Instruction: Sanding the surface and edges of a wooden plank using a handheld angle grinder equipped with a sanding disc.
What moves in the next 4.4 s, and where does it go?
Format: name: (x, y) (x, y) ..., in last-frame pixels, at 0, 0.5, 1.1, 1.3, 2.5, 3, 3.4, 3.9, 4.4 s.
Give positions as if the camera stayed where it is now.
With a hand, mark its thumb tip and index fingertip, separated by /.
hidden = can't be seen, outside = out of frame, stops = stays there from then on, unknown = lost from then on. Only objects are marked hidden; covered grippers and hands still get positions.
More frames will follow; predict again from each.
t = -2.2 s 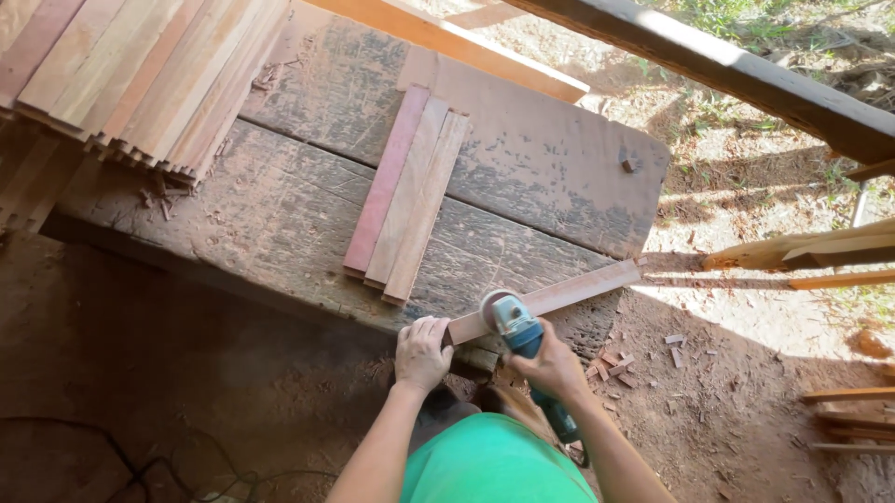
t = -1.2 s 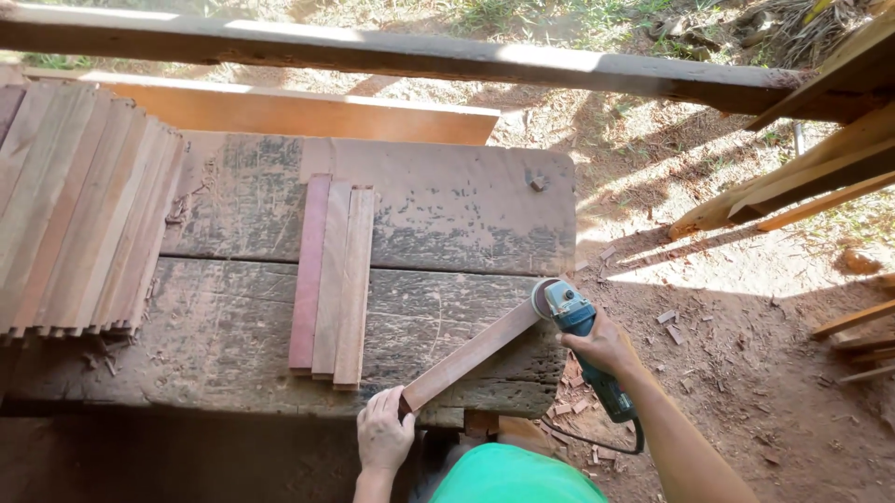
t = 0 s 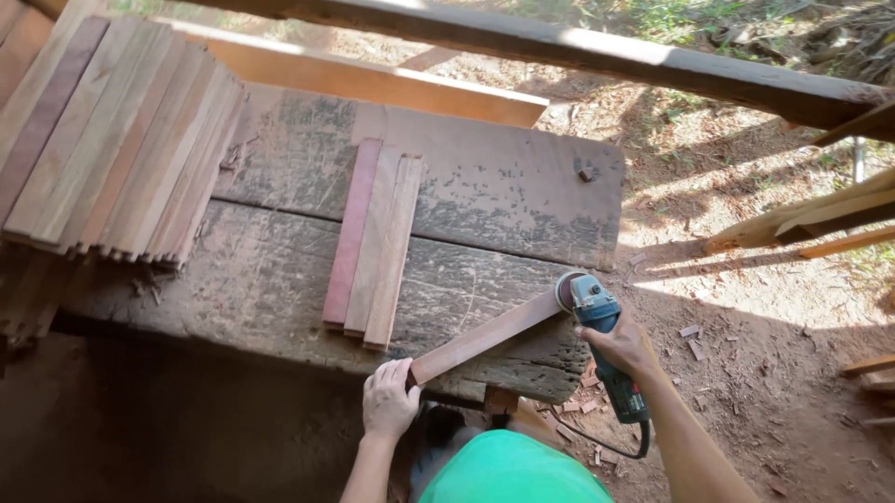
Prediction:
teal angle grinder: (604, 340) (560, 353) (484, 385) (465, 391) (468, 394) (467, 400) (462, 400) (502, 382) (585, 350)
pinkish-brown wooden plank: (494, 333) (494, 324) (487, 319) (483, 318) (478, 322) (480, 318) (477, 324) (493, 320) (500, 327)
right hand: (580, 332)/(607, 311) (525, 355)/(551, 324) (456, 392)/(482, 348) (434, 402)/(462, 356) (435, 405)/(466, 365) (427, 408)/(462, 375) (439, 411)/(458, 373) (486, 387)/(505, 343) (562, 345)/(584, 321)

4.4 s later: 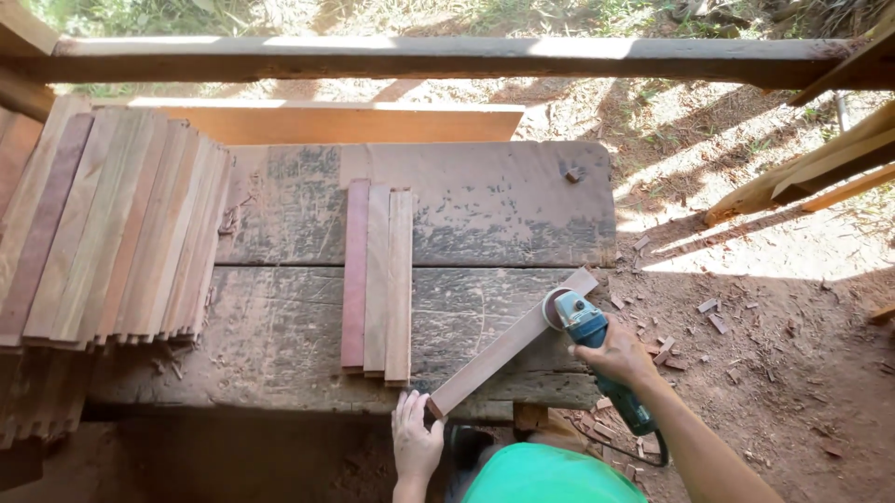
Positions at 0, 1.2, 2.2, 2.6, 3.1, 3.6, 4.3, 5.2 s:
teal angle grinder: (598, 354) (612, 334) (516, 410) (579, 356) (656, 326) (676, 395) (629, 384) (486, 427)
pinkish-brown wooden plank: (512, 342) (506, 347) (516, 340) (510, 345) (503, 347) (518, 335) (520, 347) (482, 368)
left hand: (439, 421)/(426, 397) (441, 418)/(427, 395) (444, 421)/(430, 395) (445, 423)/(427, 396) (440, 428)/(421, 400) (497, 373)/(481, 354) (450, 420)/(435, 400) (423, 423)/(413, 396)
right hand: (574, 352)/(592, 324) (589, 329)/(612, 292) (504, 421)/(508, 373) (560, 364)/(572, 328) (633, 311)/(662, 299) (658, 382)/(682, 380) (609, 384)/(623, 365) (468, 456)/(470, 393)

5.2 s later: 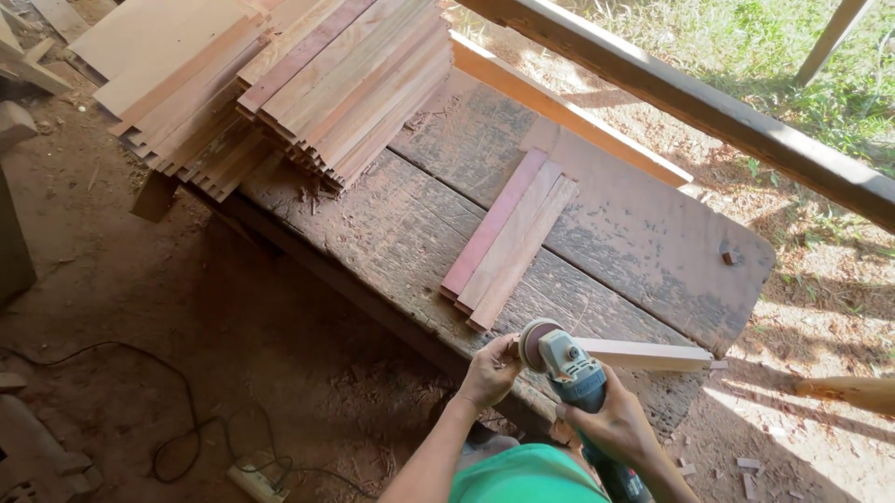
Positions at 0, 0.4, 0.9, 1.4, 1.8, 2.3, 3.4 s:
teal angle grinder: (587, 402) (632, 413) (761, 456) (771, 477) (637, 419) (582, 407) (775, 436)
left hand: (525, 364)/(530, 338) (530, 363)/(535, 339) (531, 365)/(534, 343) (514, 334)/(520, 338) stops
right hand: (561, 412)/(582, 369) (607, 419)/(625, 379) (737, 434)/(752, 426) (749, 456)/(779, 448) (616, 428)/(630, 387) (563, 418)/(579, 372) (752, 418)/(771, 401)

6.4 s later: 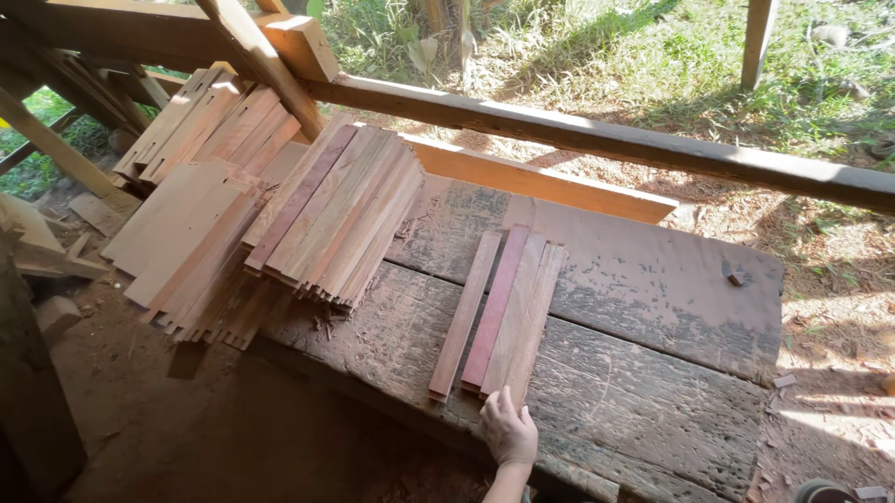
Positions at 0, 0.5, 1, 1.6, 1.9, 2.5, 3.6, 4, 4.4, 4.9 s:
teal angle grinder: hidden hidden outside outside (847, 472) (800, 465) (671, 482) (632, 484) (708, 477) (645, 474)
light brown wooden plank: (533, 328) (560, 370) (658, 389) (670, 419) (672, 418) (663, 417) (651, 417) (648, 415) (637, 416) (635, 407)
left hand: (523, 407)/(506, 387) (570, 466)/(537, 429) (604, 446)/(592, 415) (604, 468)/(586, 420) (572, 456)/(573, 428) (568, 454)/(579, 430) (560, 456)/(568, 438) (561, 457)/(566, 435) (554, 457)/(547, 435) (556, 450)/(549, 432)

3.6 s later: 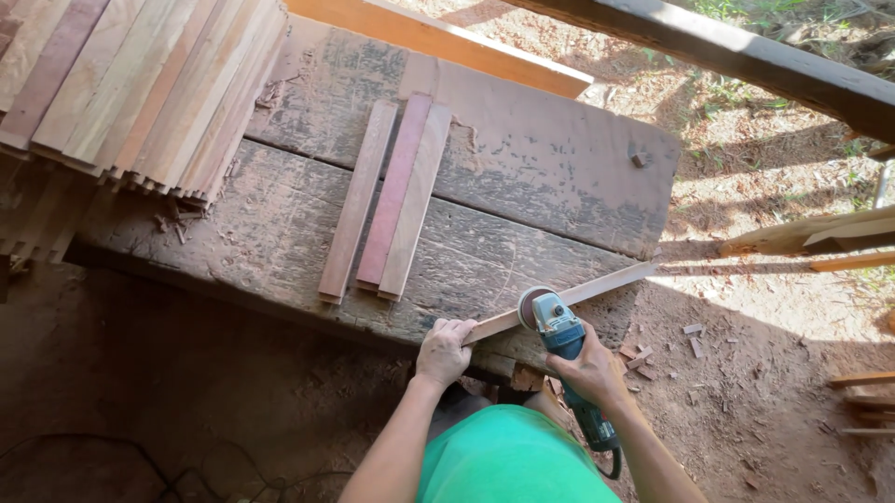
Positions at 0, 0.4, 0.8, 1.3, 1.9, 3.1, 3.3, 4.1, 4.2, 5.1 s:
teal angle grinder: (569, 361) (535, 366) (601, 354) (547, 356) (503, 363) (611, 340) (636, 335) (710, 327) (695, 328) (609, 339)
left hand: (467, 344)/(475, 326) (468, 344)/(473, 323) (461, 345)/(456, 325) (464, 338)/(457, 321) (462, 333)/(457, 318) (466, 338)/(462, 320) (468, 339)/(462, 319) (483, 344)/(465, 311) (478, 340)/(476, 317) (483, 339)/(475, 322)
right hand: (538, 358)/(568, 325) (508, 372)/(532, 331) (575, 348)/(601, 332) (511, 360)/(542, 328) (474, 371)/(505, 331) (586, 335)/(611, 315) (611, 328)/(633, 312) (692, 308)/(717, 302) (674, 312)/(695, 303) (578, 331)/(606, 308)

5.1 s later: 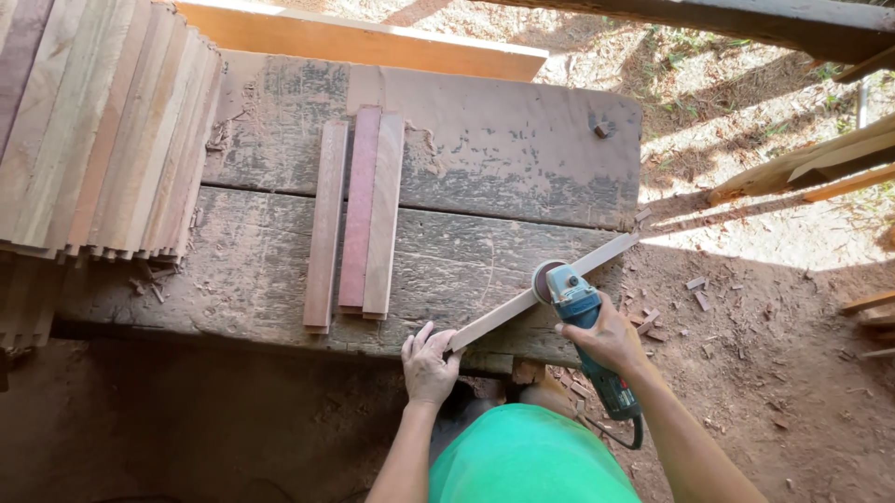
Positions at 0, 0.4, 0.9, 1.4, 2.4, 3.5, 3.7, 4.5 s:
teal angle grinder: (587, 333) (543, 361) (494, 387) (564, 357) (660, 299) (657, 365) (672, 369) (668, 321)
light brown wooden plank: (543, 292) (538, 288) (530, 285) (535, 292) (535, 297) (537, 281) (557, 299) (537, 309)
left hand: (467, 352)/(456, 336) (461, 354)/(452, 340) (452, 353)/(446, 340) (457, 358)/(449, 341) (475, 358)/(457, 327) (495, 335)/(484, 302) (494, 342)/(496, 327) (458, 366)/(459, 345)
right hand: (554, 331)/(582, 300) (515, 366)/(541, 325) (468, 399)/(488, 353) (540, 360)/(564, 318) (637, 285)/(663, 270) (636, 359)/(663, 327) (647, 353)/(674, 341) (641, 311)/(667, 294)

